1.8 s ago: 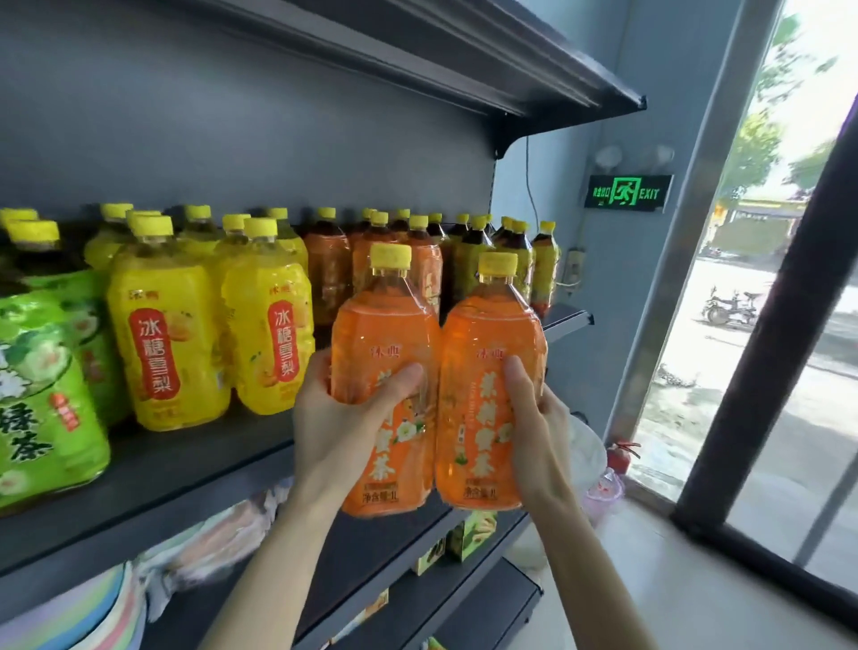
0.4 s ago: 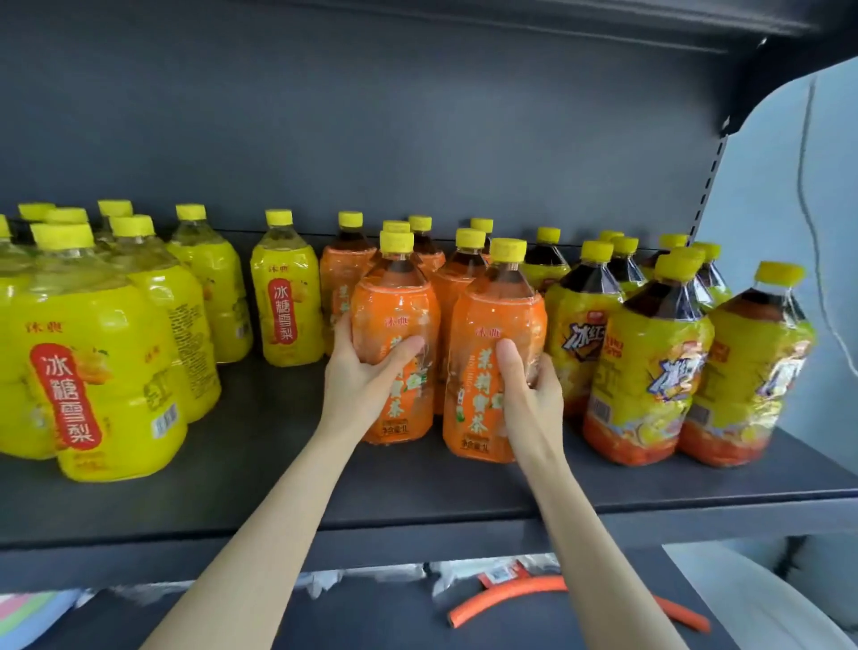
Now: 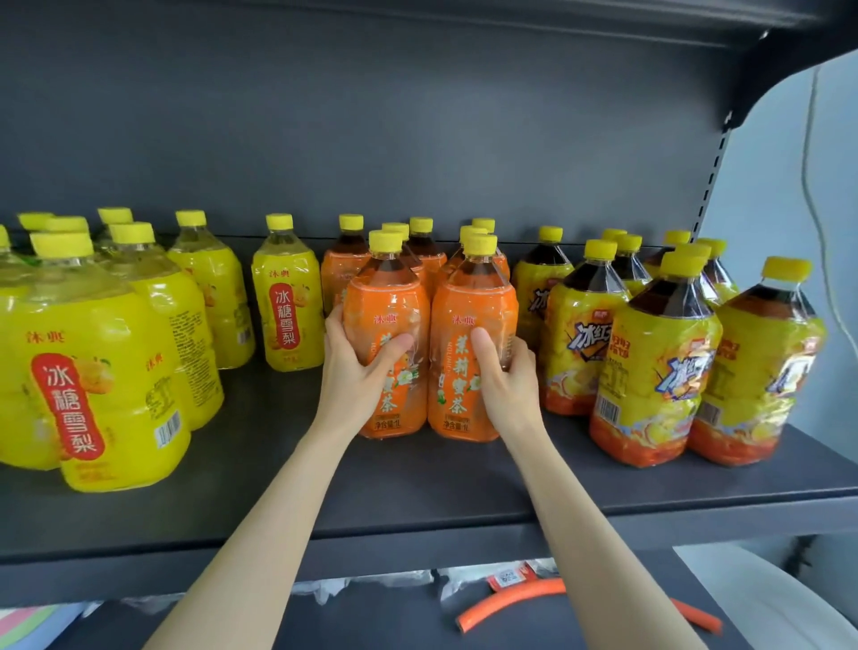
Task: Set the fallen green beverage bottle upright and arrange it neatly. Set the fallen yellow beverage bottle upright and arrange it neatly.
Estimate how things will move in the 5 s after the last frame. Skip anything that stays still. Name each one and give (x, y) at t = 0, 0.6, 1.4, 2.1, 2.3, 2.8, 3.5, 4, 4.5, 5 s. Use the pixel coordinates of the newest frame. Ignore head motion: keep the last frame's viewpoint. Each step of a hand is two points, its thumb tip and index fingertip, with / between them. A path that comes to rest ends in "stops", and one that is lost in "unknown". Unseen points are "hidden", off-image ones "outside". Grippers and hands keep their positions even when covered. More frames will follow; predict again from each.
left hand: (411, 334)/(351, 297) (370, 368)/(351, 347) outside outside outside outside outside outside outside outside
right hand: (471, 326)/(486, 329) (480, 348)/(498, 309) outside outside outside outside outside outside outside outside

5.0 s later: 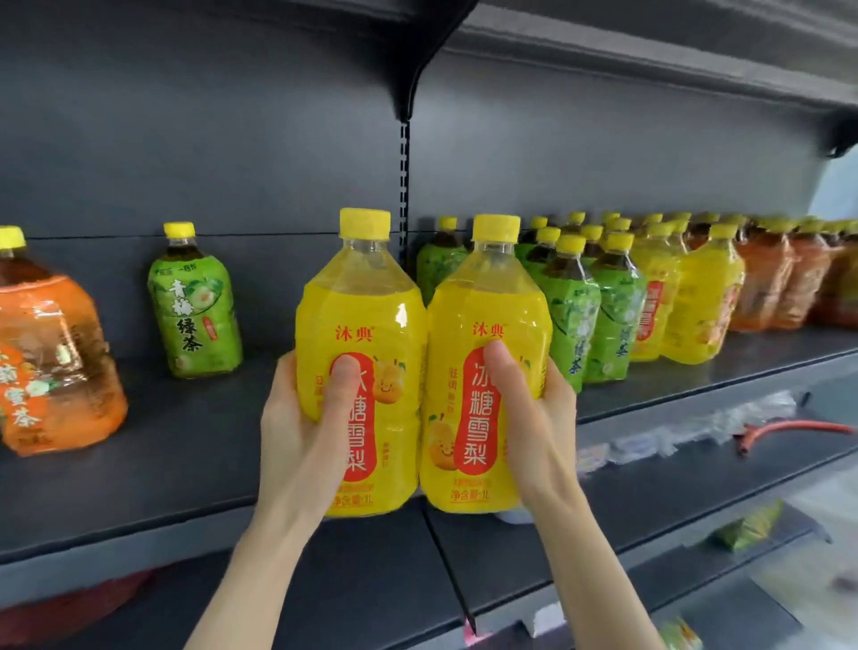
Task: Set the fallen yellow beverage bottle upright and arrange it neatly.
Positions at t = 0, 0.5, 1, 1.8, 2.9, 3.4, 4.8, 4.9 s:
yellow pear drink bottle: (361, 373) (832, 477) (802, 354) (743, 304) (696, 298) (697, 299) (707, 319) (707, 319)
yellow pear drink bottle: (485, 373) outside outside (813, 295) (774, 287) (787, 288) hidden hidden
left hand: (341, 366)/(342, 339) outside/(791, 429) (840, 335)/(767, 319) (781, 290)/(738, 281) (739, 290)/(687, 285) (744, 298)/(686, 291) (503, 506)/(498, 481) (416, 488)/(411, 463)
right hand: (490, 352)/(480, 347) outside outside (815, 282)/(774, 286) (759, 283)/(744, 278) (780, 282)/(748, 273) (550, 426)/(537, 419) (478, 411)/(464, 403)

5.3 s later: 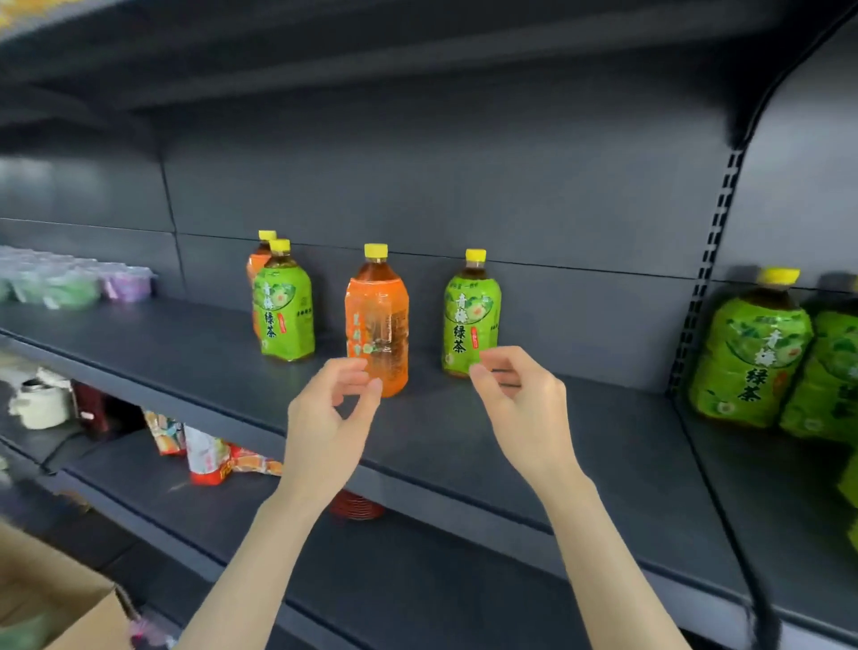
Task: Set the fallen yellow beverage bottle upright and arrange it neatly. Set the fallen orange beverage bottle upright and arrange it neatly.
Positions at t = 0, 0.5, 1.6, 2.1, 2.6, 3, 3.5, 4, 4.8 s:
orange jasmine tea bottle: (377, 323) (375, 324) (395, 314) stops
green plum tea bottle: (472, 315) (472, 315) (439, 343) (396, 342) (380, 353) (397, 374) (686, 595) outside outside
green plum tea bottle: (284, 303) (284, 303) (284, 303) (286, 301) (273, 331) (293, 342) (487, 482) (847, 558) outside
left hand: (378, 381)/(373, 364) (383, 319)/(365, 280) (345, 323)/(339, 307) (299, 304)/(258, 295) (250, 323)/(262, 302) (266, 333)/(281, 322) (442, 498)/(466, 444) outside/(826, 505) outside
right hand: (476, 361)/(476, 352) (439, 304)/(457, 301) (398, 322)/(469, 315) (344, 325)/(389, 319) (308, 333)/(351, 333) (320, 340)/(357, 348) (591, 570)/(628, 556) outside outside

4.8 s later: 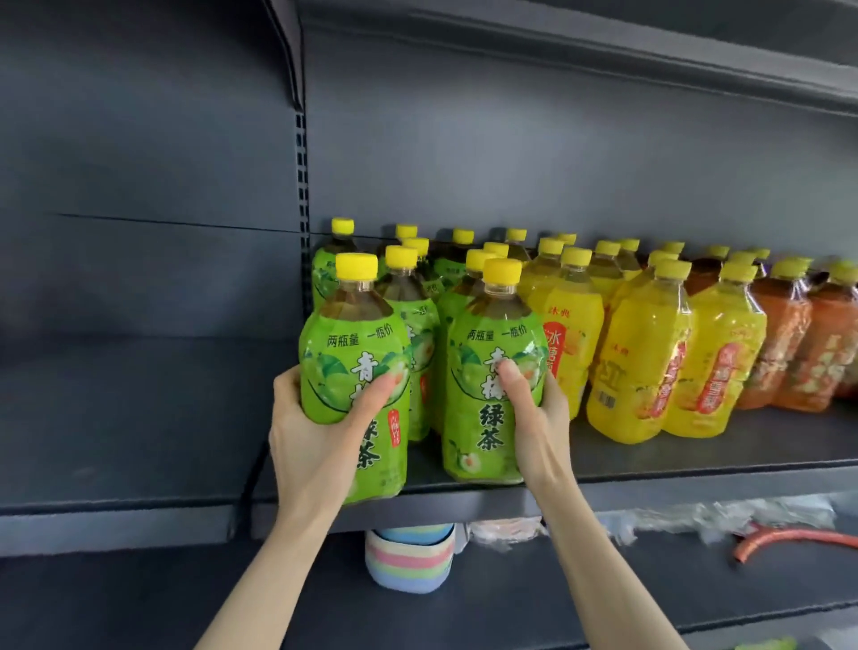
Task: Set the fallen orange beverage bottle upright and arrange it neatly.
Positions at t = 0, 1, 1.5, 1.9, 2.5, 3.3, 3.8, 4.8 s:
green plum tea bottle: (493, 375) (449, 352) (467, 346) stops
green plum tea bottle: (355, 382) (367, 355) (385, 343) stops
left hand: (393, 379)/(332, 360) (398, 352)/(344, 336) (340, 388)/(345, 393) outside outside outside outside outside
right hand: (505, 366)/(510, 345) (462, 344)/(482, 332) (456, 366)/(459, 350) (122, 417)/(135, 401) outside outside outside outside

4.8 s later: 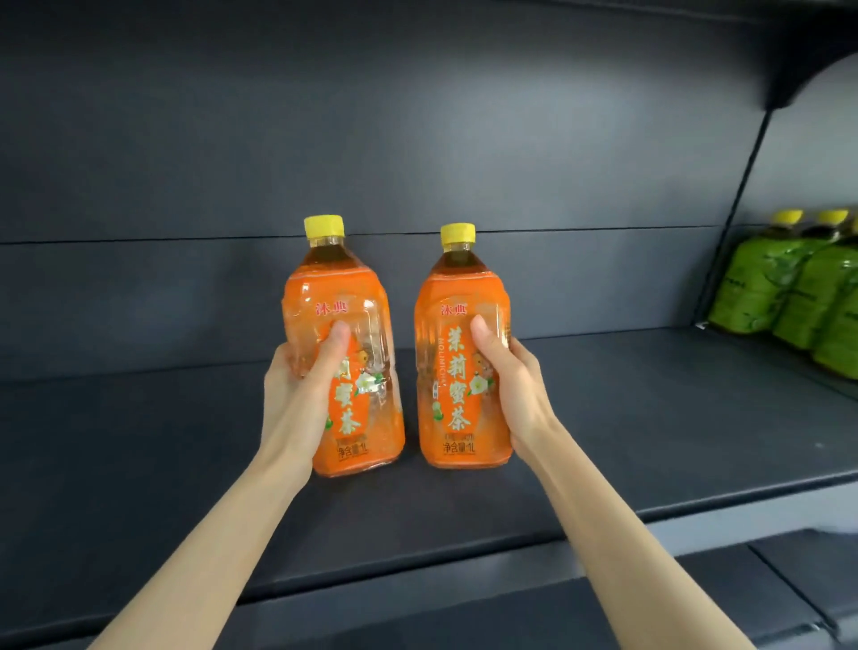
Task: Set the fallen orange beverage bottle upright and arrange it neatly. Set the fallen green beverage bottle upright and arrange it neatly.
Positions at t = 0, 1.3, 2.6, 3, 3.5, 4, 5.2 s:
orange jasmine tea bottle: (463, 354) outside outside outside outside outside outside
orange jasmine tea bottle: (343, 354) outside outside outside outside outside outside
left hand: (341, 329)/(326, 327) outside outside outside outside outside outside
right hand: (465, 324)/(464, 331) outside outside outside outside outside outside

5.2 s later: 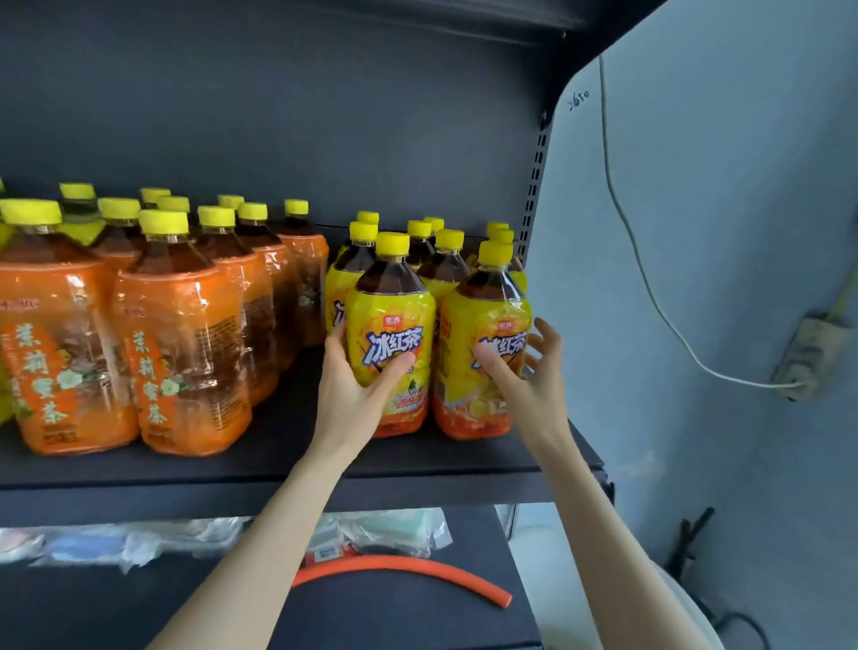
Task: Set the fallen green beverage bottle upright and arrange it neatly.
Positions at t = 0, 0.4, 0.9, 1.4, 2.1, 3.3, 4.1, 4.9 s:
yellow-labelled iced black tea bottle: (389, 339) (359, 337) stops
yellow-labelled iced black tea bottle: (483, 346) (482, 348) (525, 350) (471, 344) (463, 344) (520, 329) stops
yellow-labelled iced black tea bottle: (515, 275) (515, 275) (515, 275) (515, 275) (500, 303) (500, 270) stops
left hand: (415, 356)/(361, 316) (377, 353)/(329, 310) (488, 363)/(470, 337) (489, 343)/(440, 328) (469, 344)/(431, 324) (502, 321)/(483, 308) (497, 308)/(483, 304) (517, 343)/(486, 306)
right hand: (473, 348)/(516, 320) (476, 353)/(487, 337) (517, 353)/(530, 346) (535, 326)/(495, 316) (499, 312)/(504, 299) (541, 319)/(525, 303) (544, 310)/(524, 301) (549, 309)/(526, 295)

